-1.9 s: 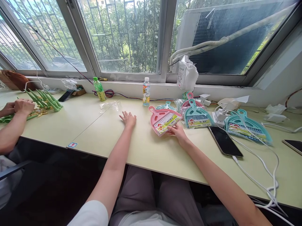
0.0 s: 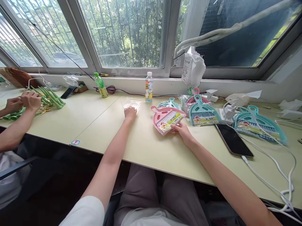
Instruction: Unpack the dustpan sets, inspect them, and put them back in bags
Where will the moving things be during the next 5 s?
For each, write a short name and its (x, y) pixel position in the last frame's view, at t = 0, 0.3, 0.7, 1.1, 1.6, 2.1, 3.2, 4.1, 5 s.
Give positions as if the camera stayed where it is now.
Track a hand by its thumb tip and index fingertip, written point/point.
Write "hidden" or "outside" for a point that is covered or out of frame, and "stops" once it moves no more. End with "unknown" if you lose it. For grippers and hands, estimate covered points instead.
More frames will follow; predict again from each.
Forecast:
pink dustpan and brush set: (167, 119) (167, 119) (174, 113) (164, 119) (168, 118) (172, 113) (168, 118) (163, 119) (168, 116)
clear plastic bag: (132, 105) (135, 105) (157, 91) (148, 91) (160, 100) (175, 108) (153, 108) (153, 107) (154, 100)
left hand: (136, 109)/(135, 110) (138, 108)/(139, 107) (149, 109)/(152, 109) (145, 108)/(148, 105) (154, 112)/(157, 111) (157, 109)/(151, 100) (142, 106)/(142, 108) (141, 104)/(141, 106) (145, 105)/(146, 105)
right hand: (170, 125)/(171, 122) (170, 124)/(171, 122) (175, 121)/(177, 119) (169, 125)/(169, 123) (170, 124)/(171, 122) (174, 124)/(174, 120) (172, 123)/(173, 121) (169, 125)/(170, 123) (172, 124)/(173, 122)

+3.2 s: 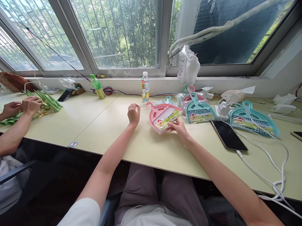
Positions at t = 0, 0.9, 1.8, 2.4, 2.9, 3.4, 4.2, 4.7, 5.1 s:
pink dustpan and brush set: (164, 117) (159, 118) (164, 115) (163, 114) (163, 114) (166, 113) (168, 112) (175, 109) (173, 109)
clear plastic bag: (149, 108) (148, 107) (149, 99) (147, 95) (153, 94) (166, 99) (164, 101) (171, 107) (171, 108)
left hand: (139, 107)/(139, 108) (138, 104)/(137, 106) (141, 105)/(142, 105) (147, 106)/(142, 102) (143, 102)/(143, 100) (160, 114)/(162, 112) (163, 118)/(165, 113) (172, 120)/(174, 117) (169, 119)/(170, 115)
right hand: (167, 122)/(169, 120) (165, 124)/(166, 122) (168, 122)/(169, 120) (168, 123)/(170, 120) (168, 122)/(170, 120) (169, 121)/(171, 118) (172, 120)/(175, 114) (175, 117)/(181, 111) (174, 118)/(179, 111)

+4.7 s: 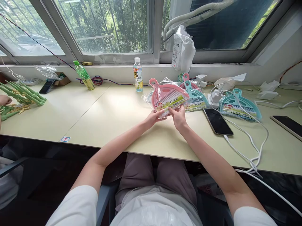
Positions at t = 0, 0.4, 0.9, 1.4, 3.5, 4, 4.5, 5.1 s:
pink dustpan and brush set: (168, 99) (166, 98) (166, 98) (165, 98) (159, 102) (169, 98) (181, 95) (161, 98)
clear plastic bag: (164, 97) (164, 98) (165, 98) (164, 100) (159, 104) (169, 101) (180, 98) (161, 100)
left hand: (165, 110)/(167, 107) (162, 109)/(164, 105) (163, 109)/(163, 107) (163, 110)/(163, 106) (152, 110)/(155, 110) (151, 101)/(154, 98) (153, 100)/(155, 101) (148, 100)/(146, 94)
right hand: (168, 107)/(174, 100) (167, 107)/(173, 101) (168, 108)/(172, 102) (167, 108)/(171, 105) (170, 105)/(169, 101) (177, 102)/(186, 93) (186, 100)/(196, 93) (166, 101)/(173, 92)

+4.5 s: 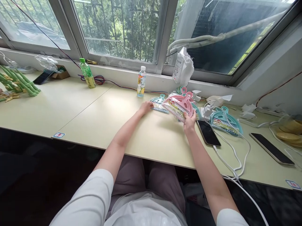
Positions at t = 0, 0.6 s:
pink dustpan and brush set: (179, 105) (161, 105)
clear plastic bag: (178, 107) (161, 107)
left hand: (153, 106)/(155, 108) (148, 106)/(147, 100)
right hand: (184, 111)/(192, 105) (166, 109)/(172, 102)

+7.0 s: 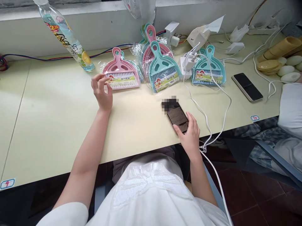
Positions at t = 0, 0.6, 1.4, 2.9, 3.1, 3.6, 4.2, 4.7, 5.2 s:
left hand: (111, 84)/(110, 79) (115, 84)/(112, 83) (113, 84)/(112, 84) (113, 84)/(111, 84) (113, 84)/(112, 84) (116, 85)/(113, 84) (116, 84)/(114, 84) (116, 85)/(113, 84) (113, 85)/(109, 83)
right hand: (175, 125)/(186, 112) (198, 120)/(186, 125) (193, 120)/(188, 115) (187, 112)/(181, 110) (186, 112)/(181, 110) (186, 112)/(180, 110) (186, 112)/(180, 110) (192, 111)/(179, 115) (191, 111)/(179, 116)

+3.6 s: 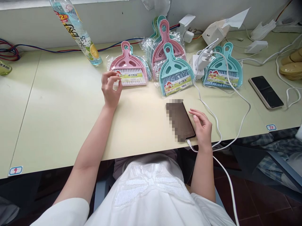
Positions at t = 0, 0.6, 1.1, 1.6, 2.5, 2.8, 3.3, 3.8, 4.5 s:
left hand: (123, 81)/(120, 80) (123, 81)/(121, 80) (123, 81)/(120, 80) (120, 81)/(116, 78) (118, 83)/(112, 81) (119, 82)/(113, 80) (119, 82)/(114, 80) (119, 82)/(113, 80) (119, 80)/(110, 75)
right hand: (196, 116)/(189, 113) (196, 116)/(189, 112) (203, 115)/(187, 118) (202, 115)/(187, 119) (200, 115)/(186, 118) (199, 115)/(186, 119) (197, 116)/(186, 121) (199, 116)/(187, 123) (198, 114)/(186, 115)

